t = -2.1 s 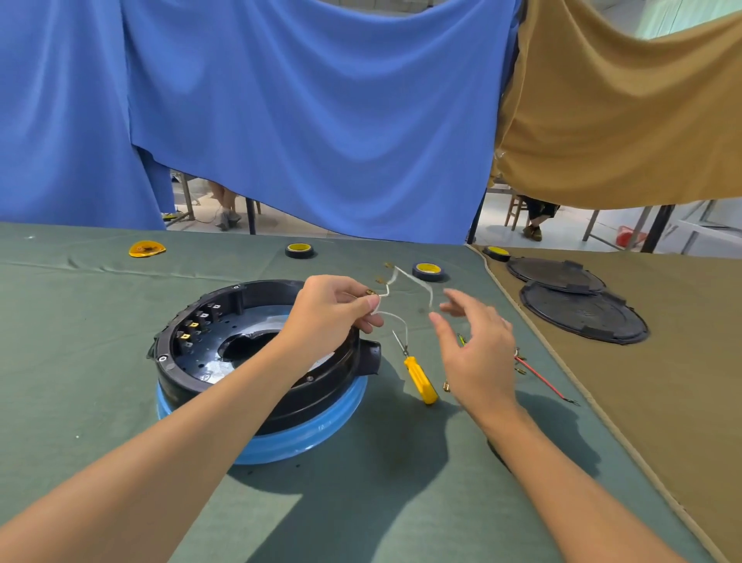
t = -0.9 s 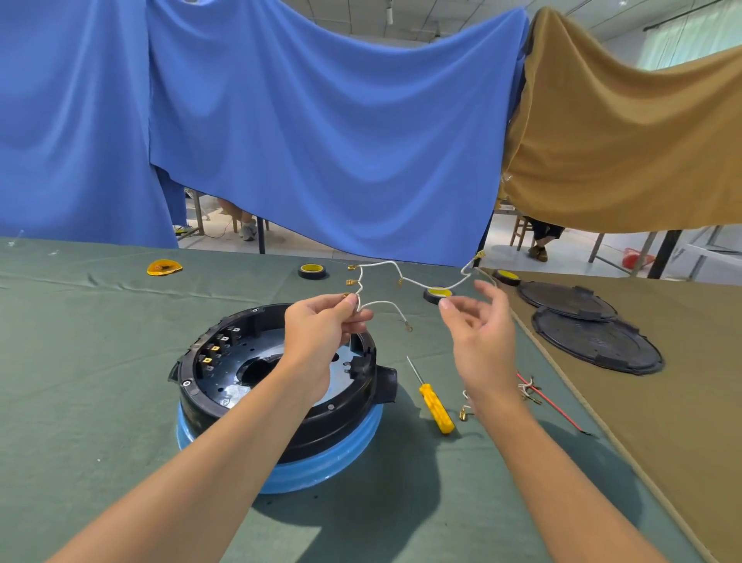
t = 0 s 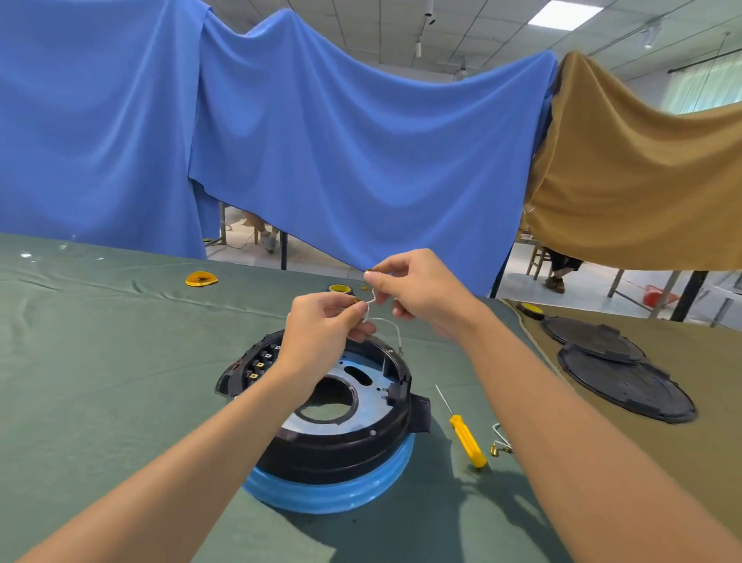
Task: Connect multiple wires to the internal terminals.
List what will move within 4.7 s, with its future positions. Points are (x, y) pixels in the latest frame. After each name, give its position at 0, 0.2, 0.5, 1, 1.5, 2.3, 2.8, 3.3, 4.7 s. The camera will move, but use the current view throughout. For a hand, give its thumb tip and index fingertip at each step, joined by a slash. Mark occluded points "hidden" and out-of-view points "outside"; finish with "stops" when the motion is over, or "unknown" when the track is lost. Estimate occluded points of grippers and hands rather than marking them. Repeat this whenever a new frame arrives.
long white wire with brass terminals: (373, 300) (342, 310) (332, 330) (316, 378) (316, 382) (315, 380) (317, 378) (302, 391) (290, 396)
left hand: (360, 303)/(368, 309) (329, 312)/(333, 318) (272, 323)/(267, 326) (265, 340)/(271, 328) (266, 340)/(273, 327) (266, 339)/(269, 320) (266, 336)/(260, 313) (264, 338)/(264, 317) (265, 339)/(265, 320)
right hand: (367, 273)/(369, 282) (342, 288)/(338, 304) (314, 315)/(307, 322) (291, 370)/(286, 370) (289, 367)/(283, 367) (295, 365)/(286, 362) (290, 358)/(283, 359) (269, 356)/(273, 364) (279, 360)/(274, 360)

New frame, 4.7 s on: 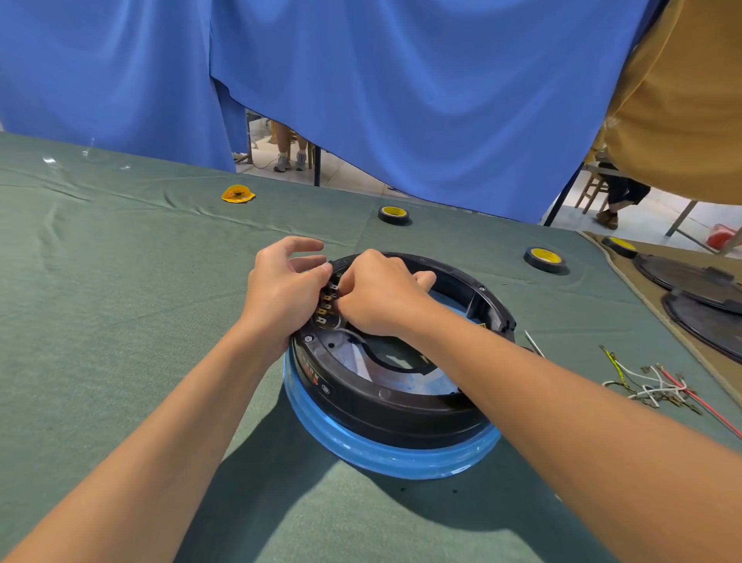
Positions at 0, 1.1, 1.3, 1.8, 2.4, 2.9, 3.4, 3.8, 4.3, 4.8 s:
right hand: (344, 293)/(337, 292) (344, 298)/(337, 303) (339, 296)/(339, 304) (344, 293)/(342, 294) (345, 293)/(356, 284) (344, 288)/(362, 289) (345, 287)/(359, 291) (329, 305)/(327, 301) (334, 315)/(335, 311) (340, 307)/(334, 304)

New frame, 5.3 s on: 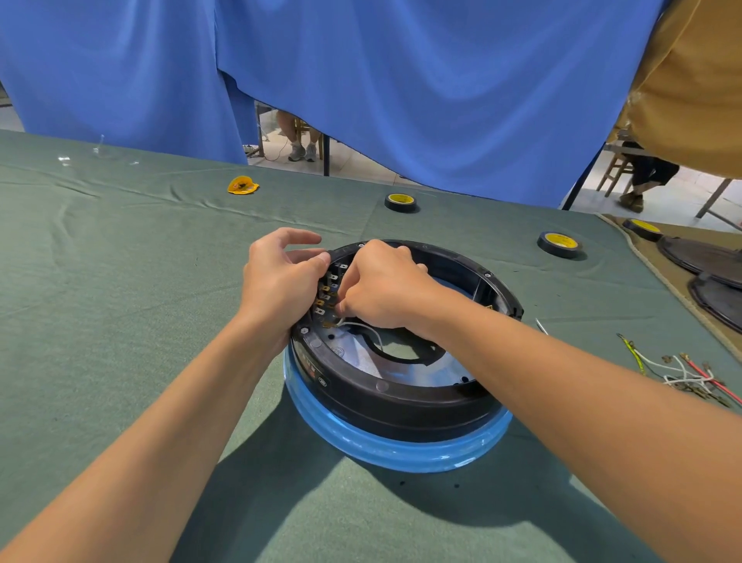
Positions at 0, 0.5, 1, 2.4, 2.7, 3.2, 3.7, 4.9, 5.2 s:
long white wire with brass terminals: (366, 326) (361, 329) (362, 327) (375, 324) (366, 331) (346, 335) (356, 332) (382, 346) (347, 331)
left hand: (325, 257)/(323, 239) (325, 253)/(324, 239) (324, 256)/(322, 241) (325, 255)/(321, 241) (322, 250)/(312, 242) (317, 282)/(297, 277) (311, 277)/(301, 282) stops
right hand: (337, 294)/(335, 292) (337, 289)/(336, 284) (347, 287)/(331, 285) (342, 281)/(361, 281) (330, 299)/(330, 300) (326, 317)/(316, 320) (334, 320)/(324, 321) (329, 318)/(328, 322) (331, 315)/(325, 321)

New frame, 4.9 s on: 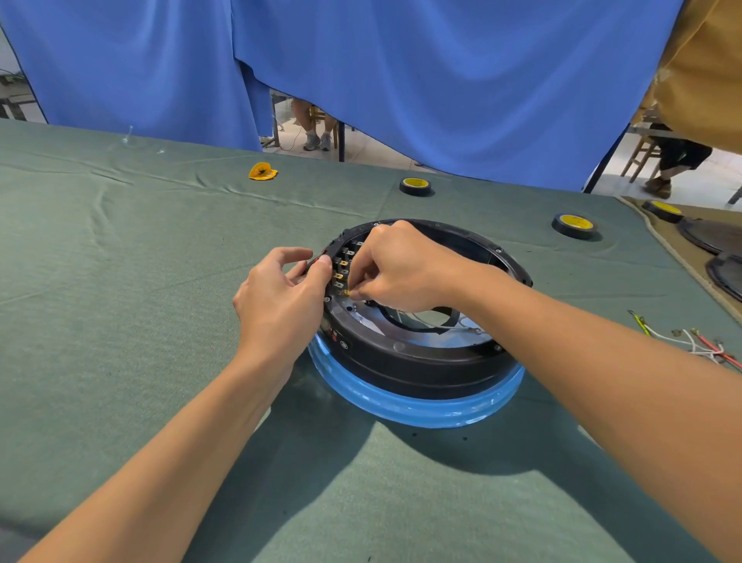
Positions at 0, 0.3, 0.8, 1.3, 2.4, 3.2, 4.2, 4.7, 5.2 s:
long white wire with brass terminals: (397, 316) (366, 301) (373, 300) (414, 324) (487, 297) (401, 282) (369, 271) (370, 265) (522, 313)
left hand: (331, 252)/(322, 252) (328, 251)/(322, 253) (329, 251)/(323, 250) (321, 250)/(341, 273) (317, 249)/(315, 259) (345, 248)/(327, 223) (340, 248)/(335, 226) (336, 247)/(332, 229) (474, 269)/(445, 275)
right hand: (347, 289)/(346, 294) (349, 286)/(343, 292) (359, 287)/(349, 296) (347, 280)/(352, 281) (352, 278)/(347, 276) (381, 260)/(378, 268) (367, 288)/(373, 284) (364, 300)/(380, 302) (558, 266)/(553, 276)

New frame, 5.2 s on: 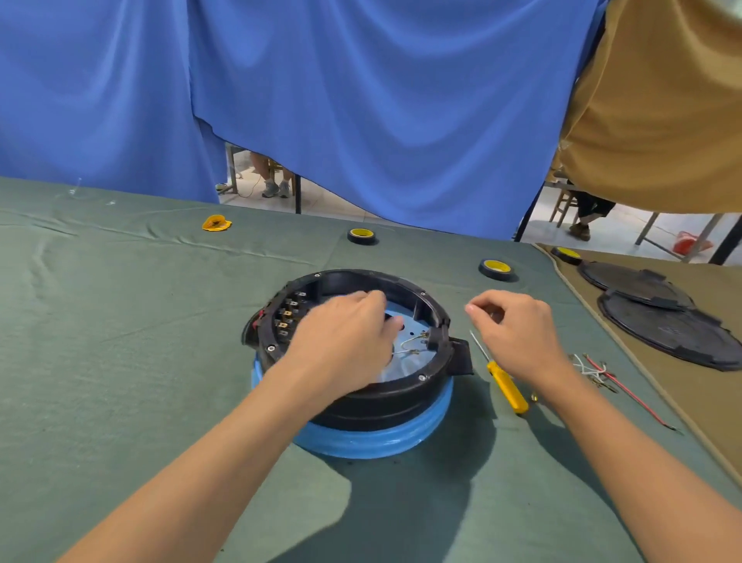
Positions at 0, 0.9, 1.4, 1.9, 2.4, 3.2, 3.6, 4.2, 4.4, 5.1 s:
short white wire with brass terminals: (549, 380) (549, 390) (540, 389) (547, 389) (514, 346) (429, 294) (368, 306) (319, 295) (314, 300) (316, 311)
left hand: (397, 312)/(376, 317) (483, 362)/(460, 334) (486, 357)/(467, 339) (487, 357)/(467, 338) (487, 329)/(485, 346) (401, 266)/(402, 279) (295, 276)/(301, 272) (283, 285)/(292, 265) stops
right hand: (470, 306)/(467, 314) (562, 367)/(543, 359) (536, 359)/(528, 355) (534, 369)/(536, 376) (498, 336)/(500, 320) (414, 293)/(416, 291) (348, 296)/(345, 298) (321, 287)/(320, 294) (318, 287)/(325, 291) (316, 293)/(315, 298)

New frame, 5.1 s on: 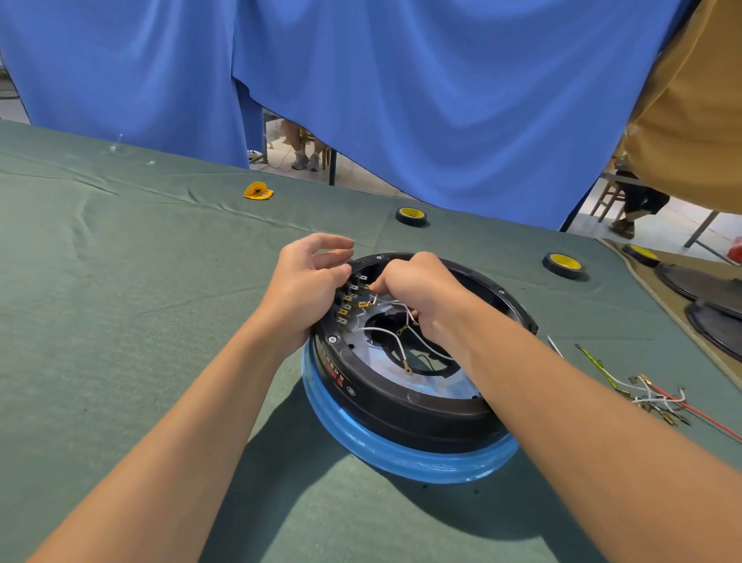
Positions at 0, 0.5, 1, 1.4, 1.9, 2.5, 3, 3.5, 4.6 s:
short white wire with brass terminals: (391, 302) (390, 302) (387, 300) (385, 299) (368, 291) (358, 291) stops
right hand: (379, 278)/(375, 282) (378, 277)/(375, 280) (374, 284)/(370, 284) (373, 284)/(369, 284) (359, 291)/(355, 286) (350, 289)/(359, 287) stops

